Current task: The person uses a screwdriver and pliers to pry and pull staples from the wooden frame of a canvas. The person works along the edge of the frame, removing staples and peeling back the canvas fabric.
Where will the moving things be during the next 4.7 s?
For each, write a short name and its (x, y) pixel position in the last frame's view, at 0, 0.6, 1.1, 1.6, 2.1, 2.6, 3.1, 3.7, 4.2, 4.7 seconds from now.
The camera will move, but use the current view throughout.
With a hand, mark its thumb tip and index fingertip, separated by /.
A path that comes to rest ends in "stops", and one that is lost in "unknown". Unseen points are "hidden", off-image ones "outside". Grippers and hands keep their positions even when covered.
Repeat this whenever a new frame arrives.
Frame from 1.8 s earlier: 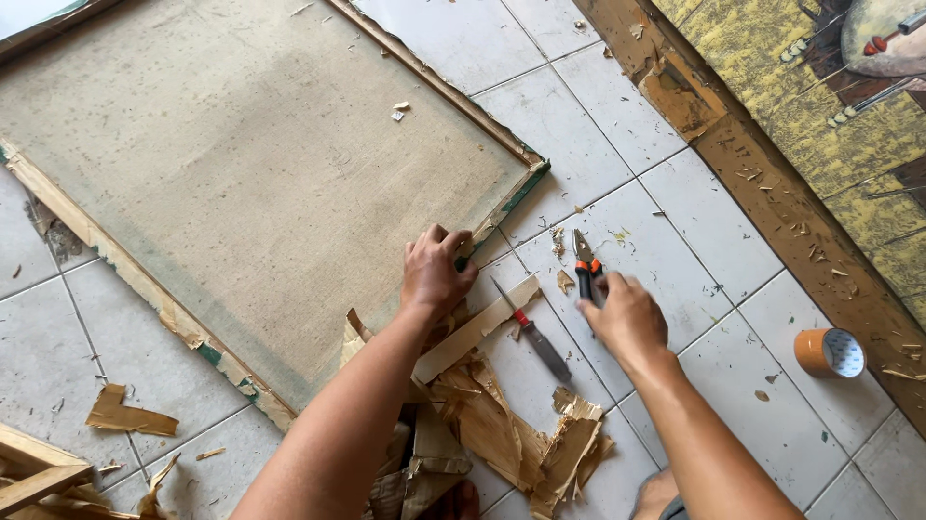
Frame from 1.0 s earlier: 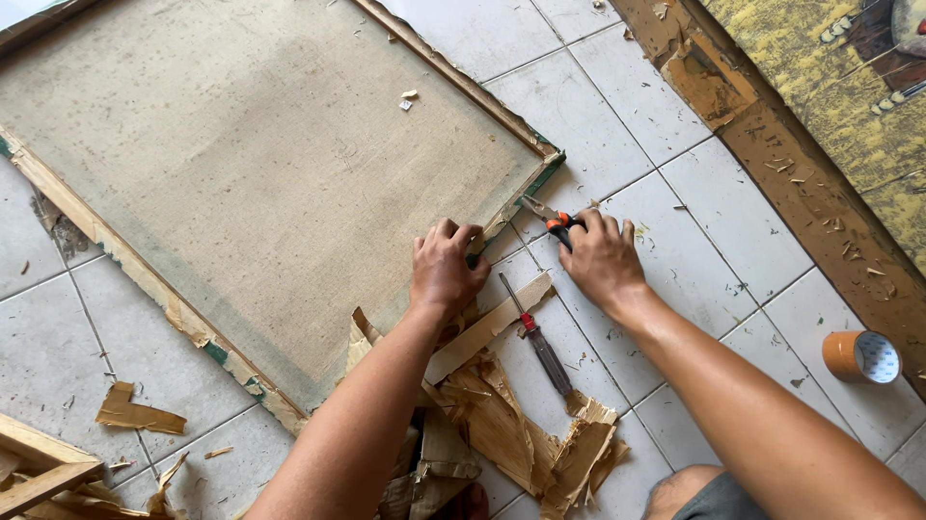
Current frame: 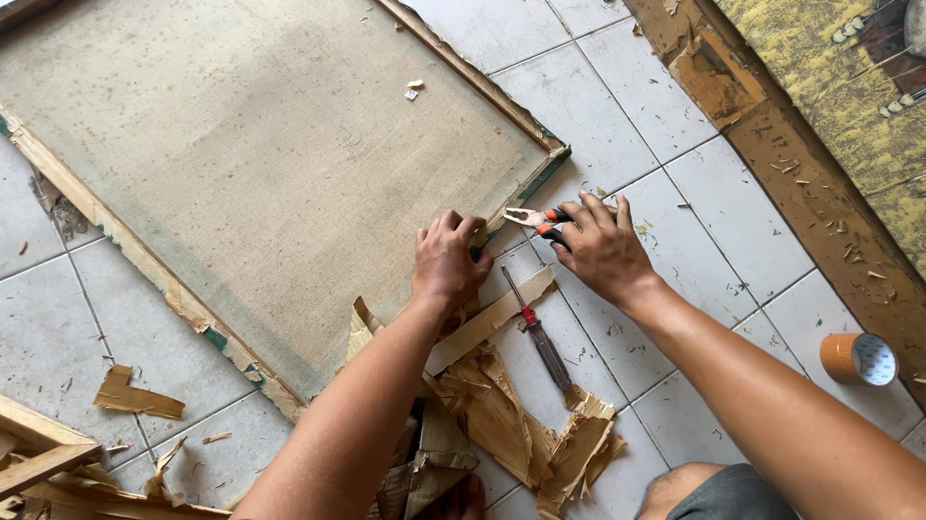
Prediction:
pliers with orange and black handles: (547, 224) (540, 241) (545, 231) (540, 236) (544, 234) (542, 234) (537, 252) (557, 203) (553, 217) (549, 260)
right hand: (558, 244)/(571, 236) (542, 222)/(558, 259) (547, 249)/(564, 247) (542, 259)/(561, 269) (545, 222)/(549, 264) (547, 257)/(564, 248) (531, 238)/(538, 273) (556, 219)/(569, 233) (556, 238)/(571, 242) (562, 173)/(547, 161)

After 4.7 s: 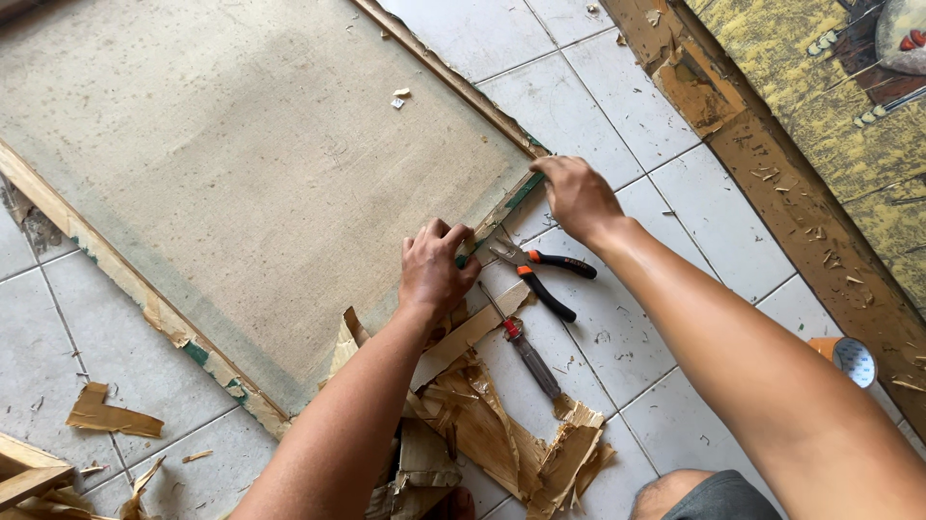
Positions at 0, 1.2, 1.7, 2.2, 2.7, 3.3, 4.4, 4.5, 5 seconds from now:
screwdriver with red and dark handle: (521, 341) (521, 341) (521, 341) (521, 341) (521, 341) (526, 317) (491, 310) (492, 308) (481, 306)
canvas on wooden frame with green edges: (260, 170) (264, 171) (263, 171) (262, 172) (260, 170) (259, 143) (243, 174) stops
left hand: (472, 262)/(469, 240) (472, 261)/(467, 239) (472, 260)/(467, 239) (470, 261)/(460, 238) (473, 260)/(459, 234) (447, 283)/(445, 257) (461, 286)/(453, 266) stops
right hand: (549, 182)/(534, 169) (510, 218)/(498, 213) (500, 221)/(501, 219) (483, 239)/(480, 233) (476, 238)/(472, 238) (543, 357)/(545, 328) (490, 325)/(491, 286) (486, 327)/(485, 285) (475, 320)/(481, 284)

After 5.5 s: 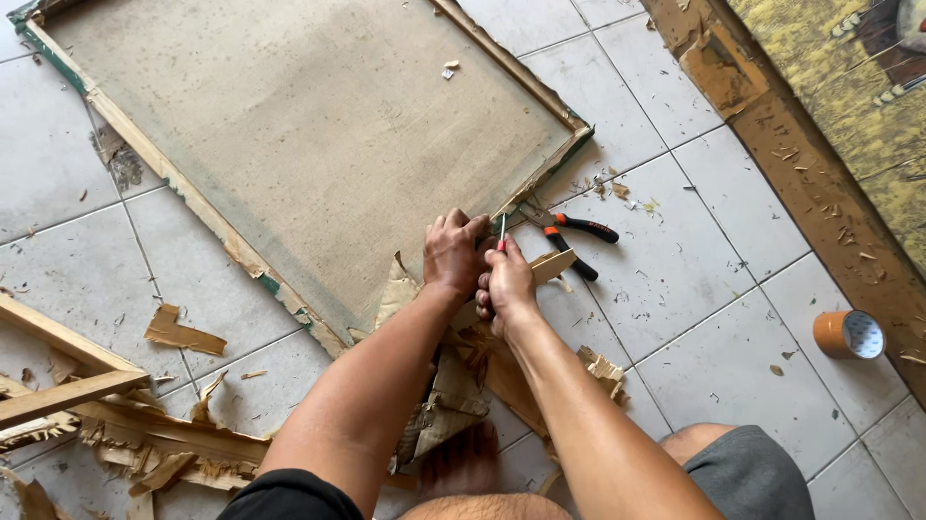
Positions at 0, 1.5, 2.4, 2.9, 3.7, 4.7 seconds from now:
screwdriver with red and dark handle: (501, 246) (530, 297) (552, 230) (546, 234) (546, 235) (536, 237)
left hand: (488, 244)/(484, 224) (489, 241)/(482, 217) (506, 229)/(496, 202) (506, 228)/(496, 210) (506, 228)/(492, 214) (506, 227)/(491, 217)
right hand: (490, 255)/(506, 240) (516, 198)/(511, 198) (558, 250)/(556, 227) (556, 250)/(541, 218) (555, 254)/(545, 221) (528, 255)/(530, 226)

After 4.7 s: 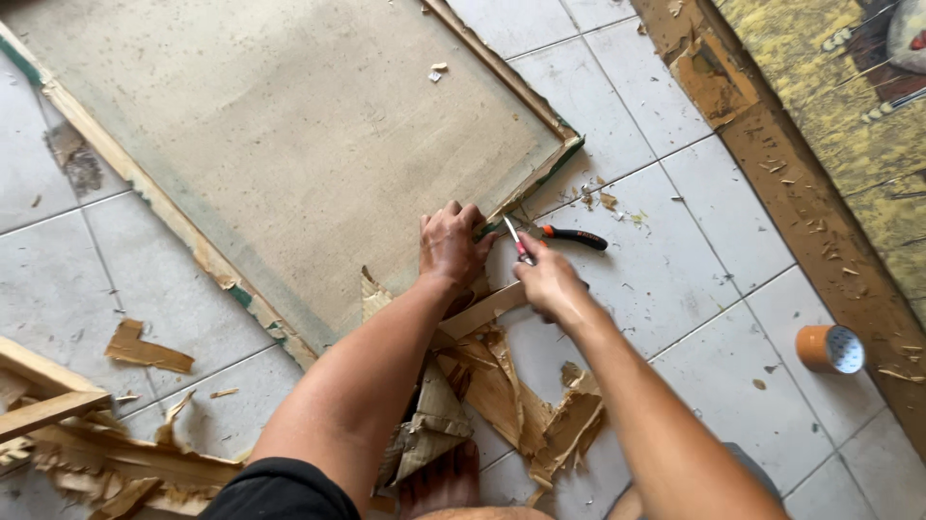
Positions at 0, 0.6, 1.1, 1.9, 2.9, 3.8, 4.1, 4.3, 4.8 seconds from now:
pliers with orange and black handles: (557, 234) (557, 234) (557, 234) (557, 234) (557, 234) (547, 240) (551, 219) (541, 222) (540, 224)
screwdriver with red and dark handle: (522, 253) (507, 241) (503, 228) (503, 232) (487, 215) (532, 315) stops
right hand: (514, 274)/(516, 241) (499, 254)/(510, 236) (501, 262)/(504, 235) (492, 241)/(510, 228) (478, 221)/(489, 207) (546, 273)/(555, 265) (553, 236)/(565, 243) stops

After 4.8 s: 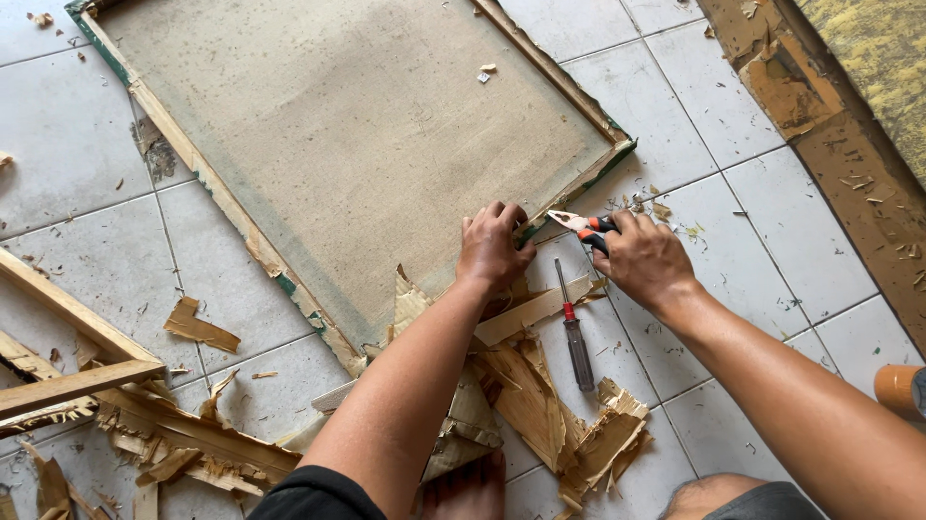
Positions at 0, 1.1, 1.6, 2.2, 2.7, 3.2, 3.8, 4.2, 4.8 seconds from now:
pliers with orange and black handles: (589, 230) (567, 232) (560, 215) (561, 233) (592, 268) stops
left hand: (532, 245)/(521, 223) (531, 247)/(516, 217) (528, 247)/(515, 220) (532, 244)/(521, 221) (532, 242)/(518, 224) (533, 244)/(520, 225) (531, 242)/(519, 225) (530, 243)/(531, 223) (522, 248)/(538, 244)
right hand: (596, 250)/(617, 251) (576, 256)/(593, 247) (583, 227)/(596, 218) (583, 249)/(594, 256) (569, 205)/(553, 203) (544, 217)/(541, 209) (541, 232)/(541, 221) (552, 223)/(550, 221) (555, 344)/(588, 339)

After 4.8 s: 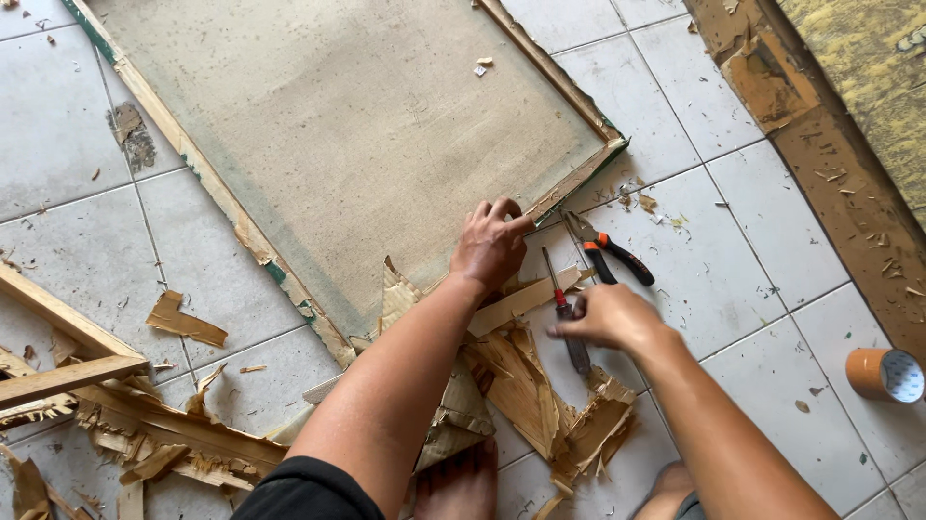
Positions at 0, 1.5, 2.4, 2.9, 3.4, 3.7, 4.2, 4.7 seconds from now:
pliers with orange and black handles: (599, 247) (566, 230) (566, 227) (560, 225) (563, 216) (558, 200) (550, 204) (574, 241)
right hand: (546, 332)/(579, 327) (570, 255)/(591, 250) (575, 243)/(595, 256) (582, 242)/(596, 246) (596, 229)/(609, 240) (589, 194)/(597, 203) (552, 209)/(584, 198) (569, 210)/(588, 258)

